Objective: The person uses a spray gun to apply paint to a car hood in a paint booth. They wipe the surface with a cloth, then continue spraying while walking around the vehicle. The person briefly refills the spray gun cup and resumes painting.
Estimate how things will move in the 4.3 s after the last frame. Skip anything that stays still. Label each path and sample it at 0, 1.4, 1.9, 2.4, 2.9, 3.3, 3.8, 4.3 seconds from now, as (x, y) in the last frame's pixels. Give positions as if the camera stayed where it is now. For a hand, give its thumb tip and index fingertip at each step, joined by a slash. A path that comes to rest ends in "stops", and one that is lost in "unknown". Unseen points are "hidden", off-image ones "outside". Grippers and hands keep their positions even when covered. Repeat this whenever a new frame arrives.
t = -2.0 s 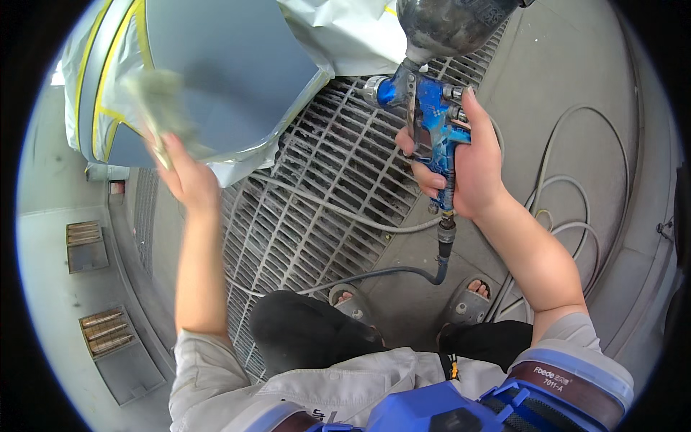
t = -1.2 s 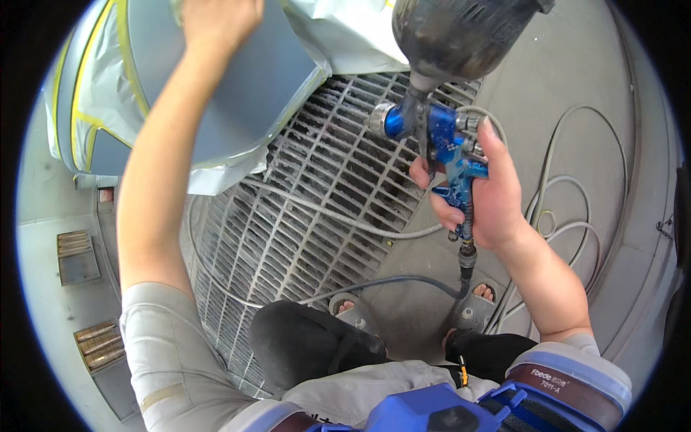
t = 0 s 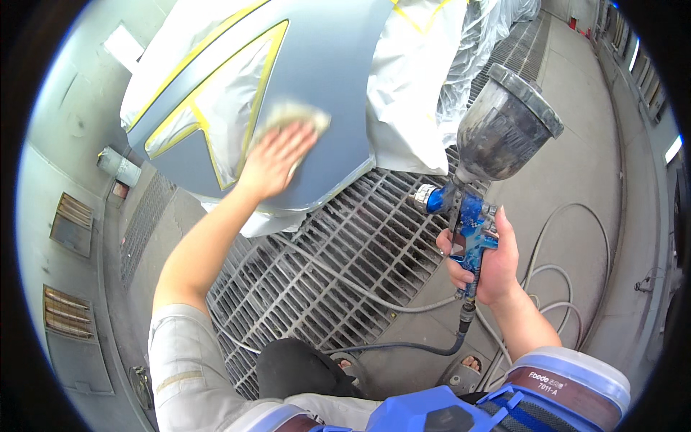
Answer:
blue spray gun with paint cup: (466, 200) (440, 216) (434, 219) (451, 191) (451, 204) (462, 194) (425, 220) (372, 251)
pale yellow wiping cloth: (292, 121) (414, 339) (416, 340) (430, 351) (431, 356) (428, 353) (427, 360) (417, 380)
long grey air hose: (410, 346) (436, 359) (439, 358) (449, 329) (461, 341) (458, 333) (449, 350) (414, 352)
left hand: (290, 164)/(312, 135) (435, 310)/(434, 304) (438, 308)/(439, 300) (438, 363)/(440, 352) (434, 368)/(435, 359) (432, 366)/(432, 357) (429, 372)/(422, 363) (411, 391)/(400, 381)
right hand: (503, 204)/(450, 231) (476, 220)/(423, 249) (472, 216)/(421, 246) (479, 191)/(444, 220) (484, 191)/(449, 234) (488, 186)/(457, 224) (453, 214)/(419, 250) (394, 250)/(365, 275)

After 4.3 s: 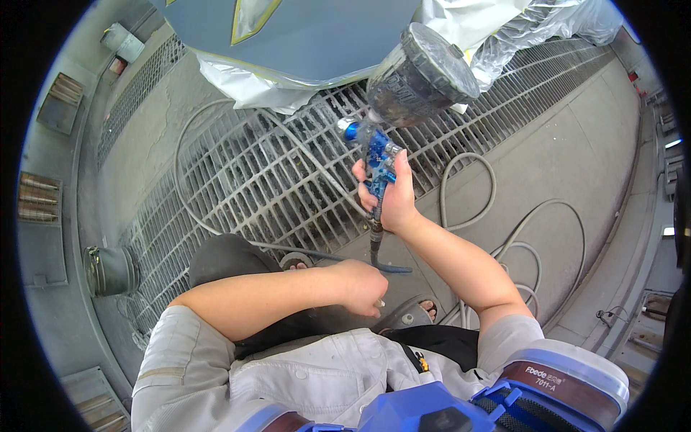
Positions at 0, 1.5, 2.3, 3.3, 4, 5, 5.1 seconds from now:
blue spray gun with paint cup: (380, 140) (528, 114) (491, 117) outside hidden (76, 48) hidden
pale yellow wiping cloth: (379, 305) (369, 268) (362, 260) (160, 414) (67, 290) (69, 143) (69, 139)
long grey air hose: (391, 269) (430, 249) (412, 269) outside (90, 318) (82, 168) (87, 160)
left hand: (370, 316)/(360, 301) (369, 276)/(370, 269) (412, 222)/(411, 221) (220, 407)/(251, 386) (70, 298)/(72, 290) (69, 149)/(74, 145) (71, 143)/(75, 140)
right hand: (404, 147)/(363, 165) (545, 123)/(510, 117) (512, 128)/(475, 124) unknown

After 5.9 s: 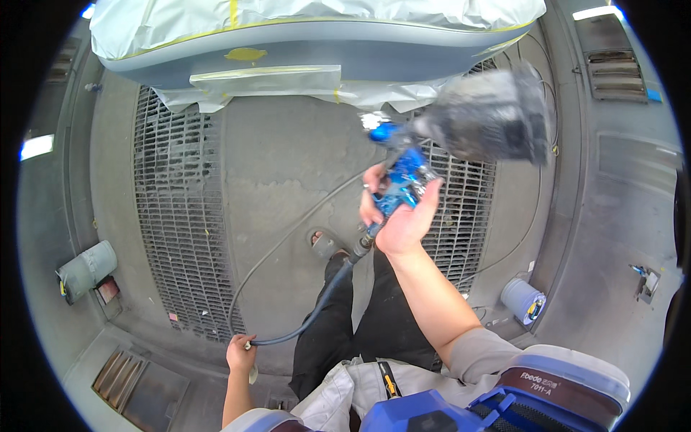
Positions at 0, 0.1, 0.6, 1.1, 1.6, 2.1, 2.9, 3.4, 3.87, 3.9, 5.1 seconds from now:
blue spray gun with paint cup: (416, 151) (397, 153) (423, 156) (408, 155) (452, 177) (489, 178) (544, 158) (548, 151) (535, 147) (531, 148) (205, 155)
pale yellow wiping cloth: (252, 365) (254, 366) (259, 359) (248, 363) (256, 349) (269, 345) (293, 318) (302, 339) (311, 310) (307, 312) (146, 335)
long grey air hose: (311, 319) (319, 324) (326, 322) (316, 326) (333, 324) (350, 316) (370, 304) (381, 290) (396, 284) (399, 288) (212, 339)
left hand: (254, 347)/(254, 336) (256, 348)/(256, 337) (264, 338)/(265, 328) (252, 341)/(254, 331) (265, 326)/(267, 317) (281, 322)/(280, 314) (304, 321)/(302, 312) (324, 316)/(317, 308) (331, 312)/(320, 303) (326, 313)/(316, 303) (152, 329)/(148, 318)
right hand: (447, 177)/(382, 174) (436, 176)/(371, 177) (445, 176)/(393, 178) (430, 168)/(388, 171) (473, 196)/(430, 192) (515, 203)/(463, 195) (559, 179)/(520, 165) (558, 170)/(533, 158) (542, 164)/(517, 161) (540, 165)/(514, 163) (230, 172)/(197, 193)

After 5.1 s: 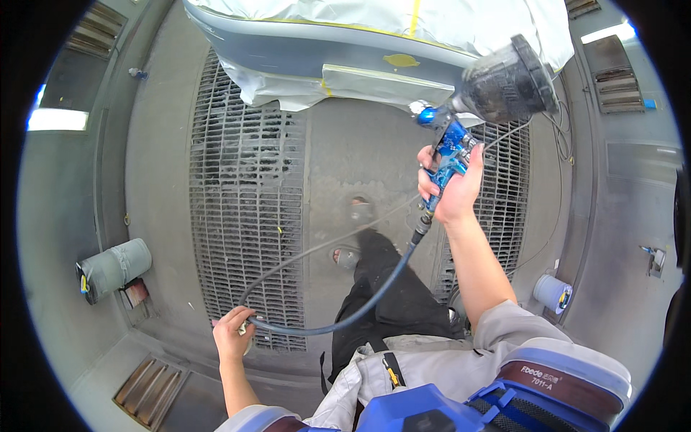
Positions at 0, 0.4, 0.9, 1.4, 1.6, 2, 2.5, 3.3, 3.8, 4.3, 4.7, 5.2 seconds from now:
blue spray gun with paint cup: (456, 126) (506, 131) (306, 73) (227, 66) (210, 64) (198, 90) (201, 97) (167, 103) (115, 69) (97, 76) (94, 68) (121, 19)
pale yellow wiping cloth: (245, 333) (248, 276) (186, 248) (168, 239) (158, 239) (151, 221) (149, 214) (112, 167) (104, 105) (106, 60) (120, 20) outside
long grey air hose: (340, 324) (327, 283) (257, 288) (206, 266) (198, 234) (185, 228) (180, 231) (133, 181) (107, 132) (109, 77) (114, 44) (145, 3)
left hand: (253, 325)/(251, 312) (251, 278)/(251, 269) (197, 252)/(192, 246) (174, 245)/(172, 238) (162, 245)/(164, 236) (153, 224)/(155, 220) (152, 216)/(153, 210) (113, 172)/(117, 166) (91, 131)/(96, 126) (107, 62)/(111, 59) (118, 25)/(122, 23) outside
right hand: (482, 141)/(431, 154) (519, 151)/(482, 136) (335, 76)/(291, 97) (233, 76)/(218, 89) (206, 80)/(201, 91) (195, 105)/(188, 113) (204, 113)/(191, 112) (161, 117)/(165, 103) (109, 82)/(113, 72) (91, 87)/(103, 67) (84, 81)/(102, 60) (109, 30)/(126, 12)

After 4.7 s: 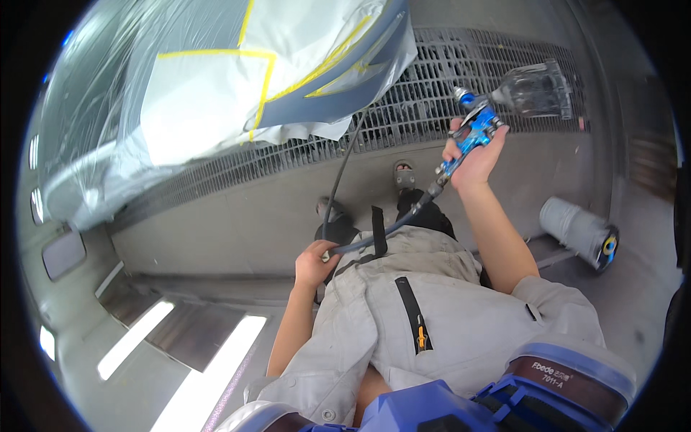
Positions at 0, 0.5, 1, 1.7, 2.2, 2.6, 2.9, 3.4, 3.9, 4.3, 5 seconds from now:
blue spray gun with paint cup: (486, 113) (365, 164) (371, 177) (357, 193) (375, 196) (432, 147) (392, 165) (457, 115) (461, 113) (430, 149) (426, 119)
pale yellow wiping cloth: (326, 257) (262, 236) (249, 224) (244, 219) (257, 220) (285, 210) (282, 226) (309, 196) (334, 209) (360, 240) (417, 216)
long grey air hose: (376, 238) (288, 248) (278, 224) (264, 230) (278, 231) (318, 195) (308, 239) (337, 186) (366, 198) (379, 236) (402, 210)
left hand: (337, 254)/(335, 245) (263, 239)/(269, 231) (253, 228)/(256, 221) (247, 224)/(252, 217) (260, 224)/(261, 218) (291, 214)/(290, 208) (289, 229)/(288, 223) (320, 201)/(313, 198) (341, 211)/(337, 206) (364, 245)/(359, 242) (455, 260)/(454, 253)
right hand: (508, 127)/(466, 118) (388, 183)/(346, 171) (379, 200)/(349, 175) (362, 216)/(332, 190) (384, 217)/(355, 191) (437, 169)/(405, 145) (416, 175)/(372, 166) (468, 133)/(431, 116) (470, 134)/(436, 122) (442, 165)/(411, 162) (446, 125)/(414, 142)

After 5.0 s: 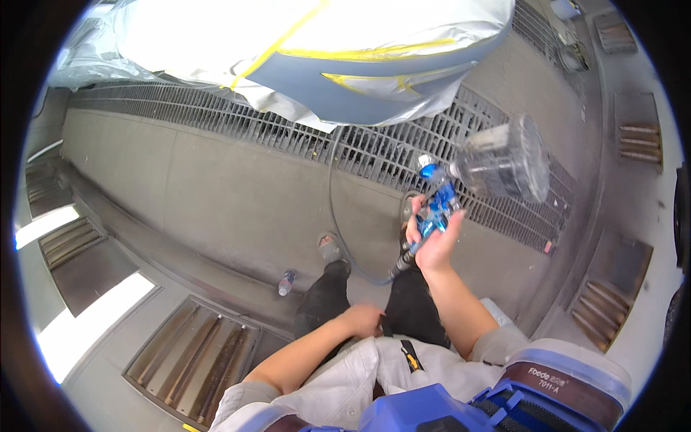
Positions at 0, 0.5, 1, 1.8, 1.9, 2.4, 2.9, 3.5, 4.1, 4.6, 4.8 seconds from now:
blue spray gun with paint cup: (448, 186) (503, 167) (471, 169) (446, 166) (440, 168) (424, 161) (425, 164) (441, 164) (459, 171) (440, 170) (430, 166)
pale yellow wiping cloth: (361, 269) (412, 271) (384, 274) (364, 273) (363, 274) (364, 272) (365, 274) (370, 274) (381, 272) (379, 271) (384, 269)
long grey air hose: (362, 272) (428, 282) (406, 276) (396, 275) (395, 278) (397, 272) (397, 281) (401, 275) (409, 280) (402, 277) (406, 268)
left hand: (381, 333)/(383, 324) (424, 279)/(413, 252) (388, 278)/(389, 269) (368, 274)/(368, 264) (368, 275)/(367, 265) (369, 273)/(369, 263) (369, 275)/(369, 265) (374, 276)/(375, 266) (384, 275)/(384, 267) stops
right hand: (468, 207)/(417, 202) (528, 181)/(479, 183) (489, 181)/(451, 183) (467, 174)/(429, 179) (462, 179)/(422, 184) (449, 175)/(404, 178) (453, 179)/(408, 185) (472, 181)/(422, 188) (476, 182)/(439, 190) (454, 177)/(423, 188) (450, 168)/(419, 184)

